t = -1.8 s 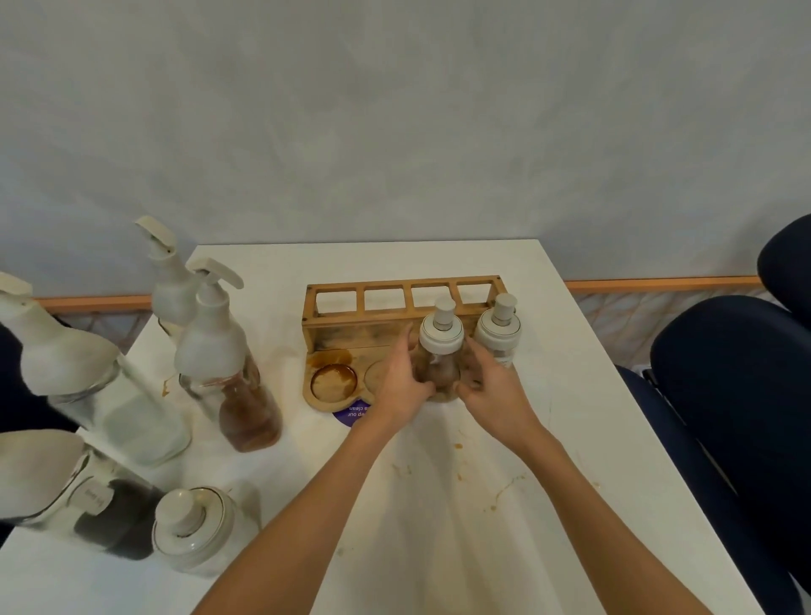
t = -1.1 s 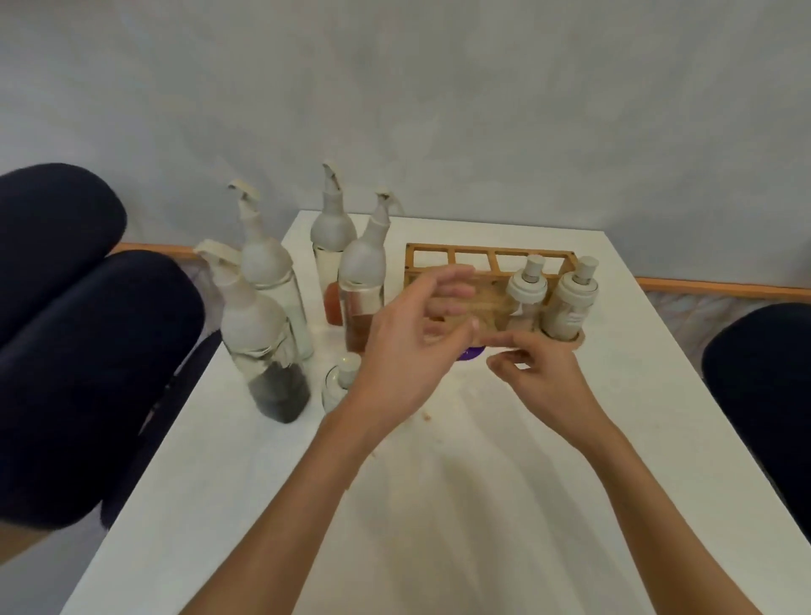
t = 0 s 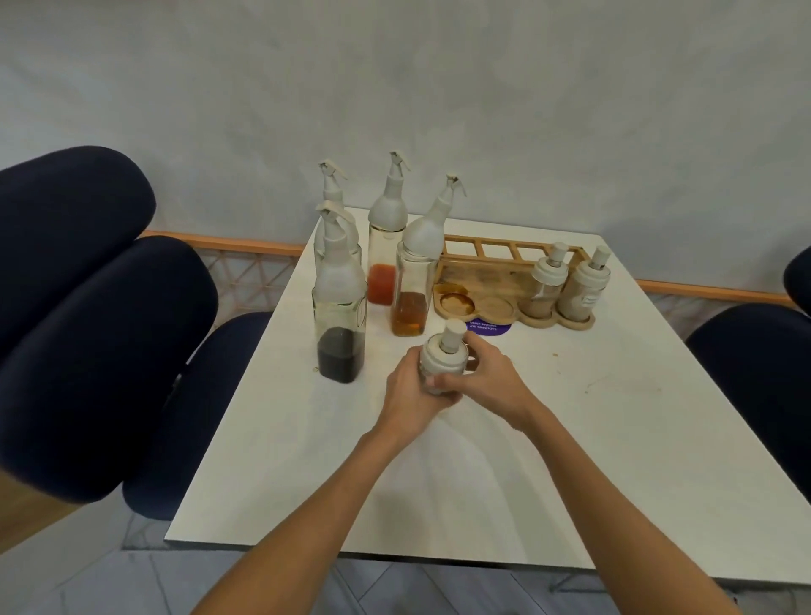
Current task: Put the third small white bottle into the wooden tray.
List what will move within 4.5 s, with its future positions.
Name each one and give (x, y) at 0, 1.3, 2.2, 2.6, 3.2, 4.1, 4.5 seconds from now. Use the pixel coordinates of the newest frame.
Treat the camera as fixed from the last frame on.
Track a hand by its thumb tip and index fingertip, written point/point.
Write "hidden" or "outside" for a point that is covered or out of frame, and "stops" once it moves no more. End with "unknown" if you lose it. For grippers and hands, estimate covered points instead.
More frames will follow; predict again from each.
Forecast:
small white bottle with white contents: (445, 359) (490, 388) stops
left hand: (463, 389)/(437, 347) (503, 423)/(485, 375) (504, 425)/(486, 374) (503, 425)/(486, 374) (504, 424)/(485, 375) (507, 427)/(488, 375) (510, 419)/(484, 372)
right hand: (426, 379)/(441, 337) (471, 383)/(489, 360) (474, 388)/(492, 365) (483, 403)/(484, 361) (473, 398)/(500, 373) (481, 403)/(489, 366) (474, 398)/(493, 369)

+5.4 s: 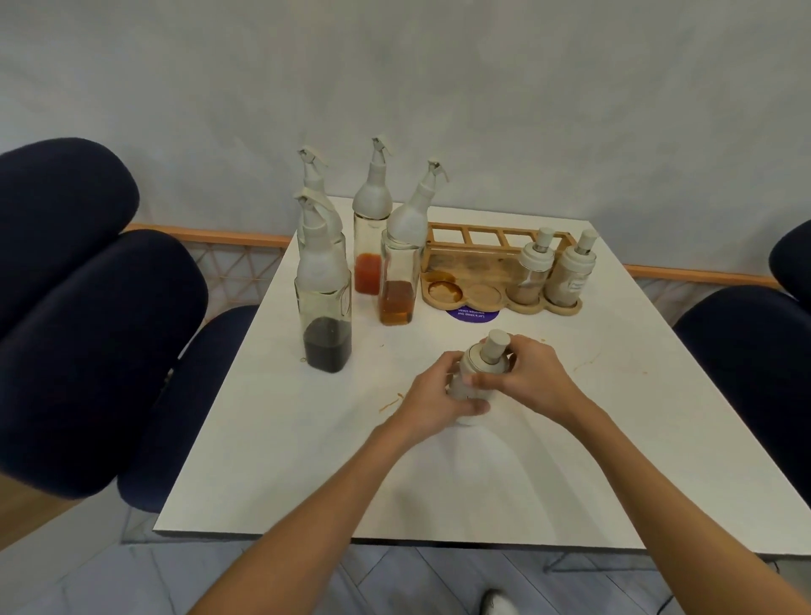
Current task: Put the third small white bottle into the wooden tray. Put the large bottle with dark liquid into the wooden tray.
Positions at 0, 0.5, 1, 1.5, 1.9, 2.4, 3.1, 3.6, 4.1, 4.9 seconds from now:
small white bottle with white contents: (480, 370) (514, 275) (498, 256) (494, 266) (499, 263) (489, 268) stops
large spouted bottle with dark liquid: (323, 293) (323, 293) (323, 293) (323, 293) (323, 293) (323, 293) (323, 293) (328, 297) (348, 316) (345, 320)
left hand: (489, 399)/(473, 354) (522, 305)/(503, 266) (510, 268)/(491, 241) (506, 280)/(485, 252) (500, 278)/(483, 241) (490, 279)/(483, 253) (315, 358)/(288, 331) (353, 323)/(322, 297) (362, 358)/(341, 316) (365, 358)/(341, 324)
right hand: (464, 375)/(481, 344) (502, 283)/(511, 261) (505, 259)/(502, 226) (509, 266)/(501, 238) (519, 255)/(517, 224) (504, 223)/(495, 210) (331, 314)/(354, 263) (304, 291)/(342, 235) (325, 292)/(338, 265) (312, 286)/(337, 275)

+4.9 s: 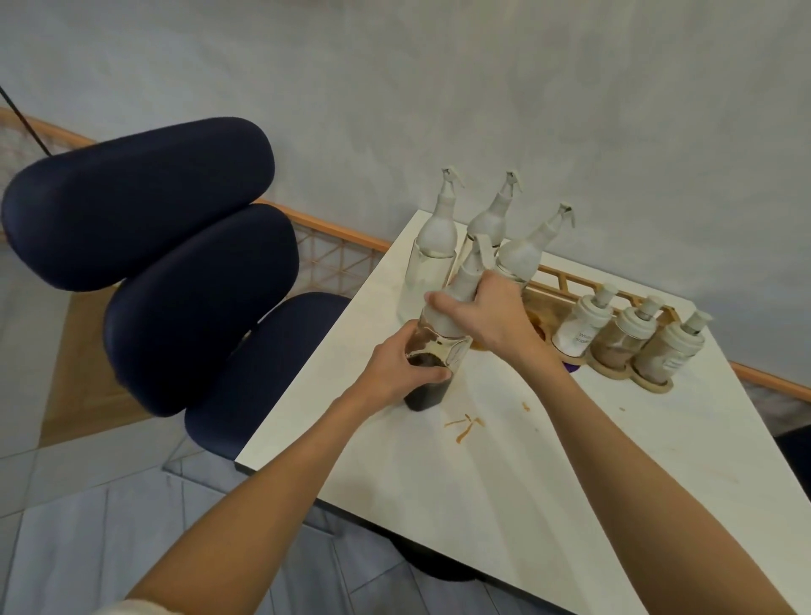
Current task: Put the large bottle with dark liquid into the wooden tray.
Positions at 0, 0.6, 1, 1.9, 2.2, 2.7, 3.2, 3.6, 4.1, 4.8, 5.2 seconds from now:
large spouted bottle with dark liquid: (445, 330) (444, 334) (443, 331) (446, 334) (445, 329) (444, 325) (447, 330) (448, 328) (445, 328) (442, 333) (494, 346)
left hand: (452, 371)/(436, 333) (452, 373)/(437, 333) (451, 370)/(437, 333) (454, 374)/(442, 332) (458, 370)/(437, 327) (459, 366)/(430, 327) (458, 380)/(450, 322) (457, 371)/(445, 327) (464, 361)/(435, 324) (442, 381)/(439, 330) (483, 392)/(486, 340)
right hand: (429, 290)/(450, 287) (450, 337)/(451, 303) (430, 324)/(450, 283) (420, 333)/(446, 285) (418, 321)/(452, 287) (411, 312)/(451, 289) (434, 336)/(443, 282) (422, 327)/(448, 290) (416, 317)/(446, 286) (417, 347)/(449, 307) (473, 356)/(504, 310)

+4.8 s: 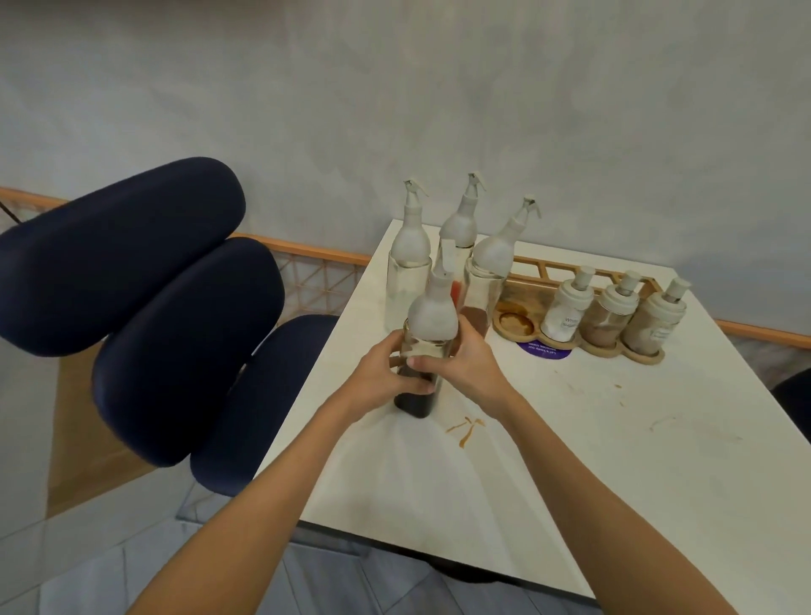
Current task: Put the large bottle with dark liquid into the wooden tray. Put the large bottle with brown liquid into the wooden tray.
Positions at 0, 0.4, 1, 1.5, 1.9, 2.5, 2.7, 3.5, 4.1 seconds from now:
large spouted bottle with dark liquid: (428, 341) (478, 349) (719, 223) (734, 166) (669, 239) (652, 261) (659, 258) (665, 250) (665, 250)
left hand: (436, 389)/(426, 338) (476, 394)/(472, 342) (707, 272)/(687, 227) (735, 204)/(717, 174) (675, 261)/(661, 239) (656, 280)/(637, 262) (641, 270)/(633, 245) (643, 244)/(647, 222) (487, 308)/(464, 280)
right hand: (405, 360)/(432, 315) (459, 362)/(484, 311) (714, 246)/(728, 210) (736, 185)/(746, 150) (677, 251)/(677, 220) (665, 272)/(652, 246) (674, 259)/(670, 231) (631, 243)/(617, 227) (480, 270)/(504, 243)

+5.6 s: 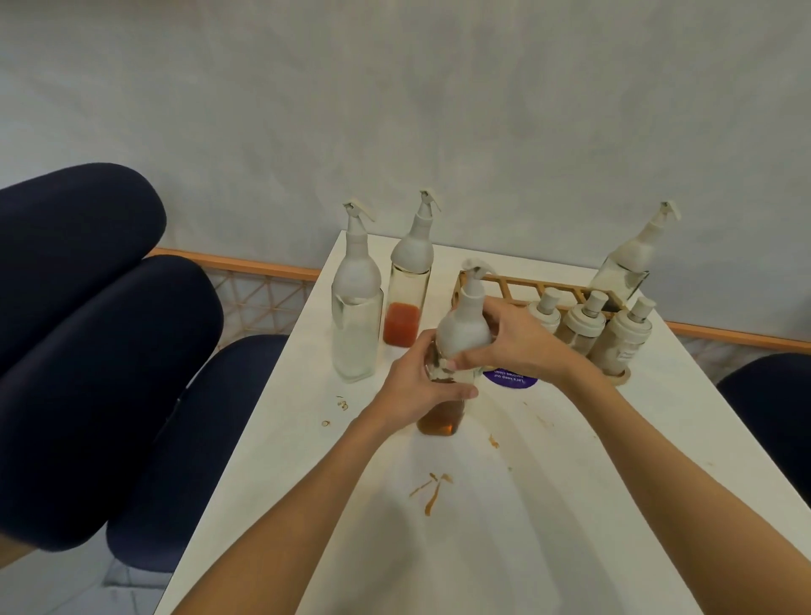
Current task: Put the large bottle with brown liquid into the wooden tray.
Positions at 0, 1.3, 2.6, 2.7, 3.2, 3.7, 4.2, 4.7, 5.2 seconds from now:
left hand: (479, 391)/(456, 337) (481, 370)/(458, 311) (482, 371)/(457, 318) (482, 372)/(457, 320) (482, 373)/(458, 321) (483, 378)/(459, 322) stops
right hand: (445, 361)/(453, 315) (468, 317)/(466, 301) (452, 340)/(468, 302) (444, 337)/(469, 304) (450, 308)/(475, 289) (451, 319)/(471, 309) (459, 312)/(475, 296) (467, 347)/(468, 304) (461, 346)/(473, 306)

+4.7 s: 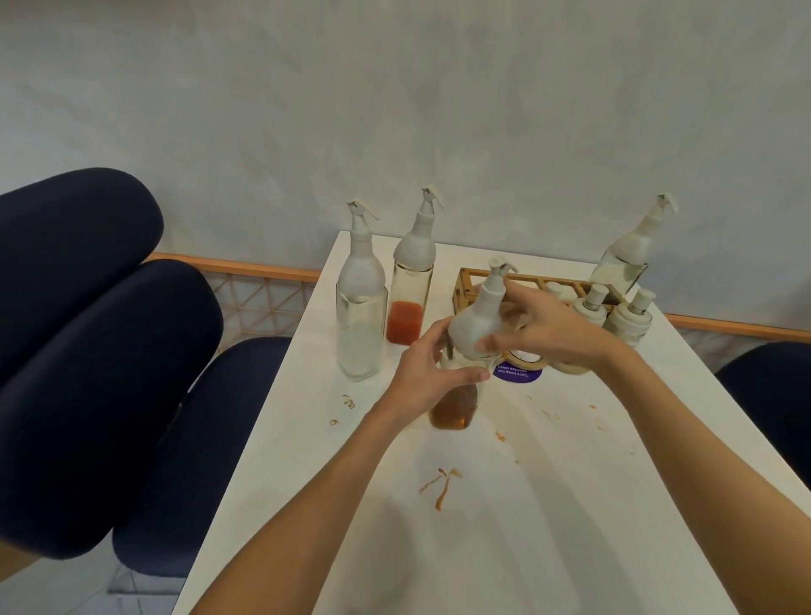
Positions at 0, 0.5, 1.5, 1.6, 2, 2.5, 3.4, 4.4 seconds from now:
large spouted bottle with brown liquid: (469, 351) (469, 351) (470, 351) (469, 349) (470, 351) (468, 348) (529, 302) (599, 220)
left hand: (492, 372)/(464, 320) (494, 371)/(463, 319) (493, 372)/(468, 321) (493, 370)/(467, 321) (492, 368)/(464, 322) (492, 366)/(460, 321) (519, 355)/(507, 306) (602, 253)/(587, 217)
right hand: (474, 341)/(473, 299) (468, 340)/(478, 301) (456, 350)/(467, 312) (453, 348)/(467, 311) (449, 348)/(471, 312) (447, 344)/(469, 310) (533, 304)/(542, 258) (596, 222)/(610, 191)

